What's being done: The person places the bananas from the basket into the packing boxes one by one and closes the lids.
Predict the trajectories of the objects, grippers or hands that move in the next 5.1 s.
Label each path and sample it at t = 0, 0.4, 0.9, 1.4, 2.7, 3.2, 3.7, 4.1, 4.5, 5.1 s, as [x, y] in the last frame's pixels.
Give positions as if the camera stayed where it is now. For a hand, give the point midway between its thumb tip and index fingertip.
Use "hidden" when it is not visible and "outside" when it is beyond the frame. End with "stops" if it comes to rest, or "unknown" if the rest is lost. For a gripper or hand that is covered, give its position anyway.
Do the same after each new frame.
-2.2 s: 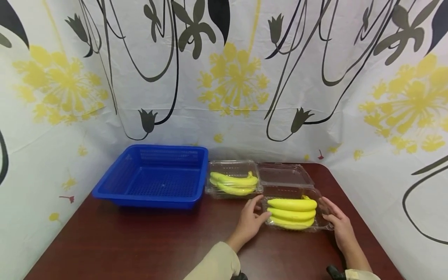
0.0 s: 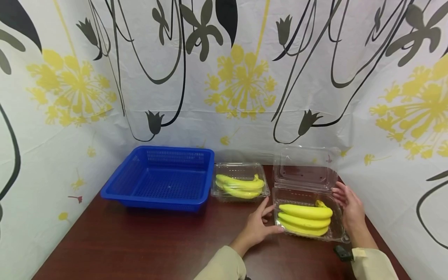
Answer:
clear plastic clamshell box with bananas: [306, 211] [303, 209] [303, 206] [305, 209] [304, 208] [303, 204] stops
right hand: [345, 184] [344, 184] [347, 185] [352, 195] [348, 215] [345, 212] stops

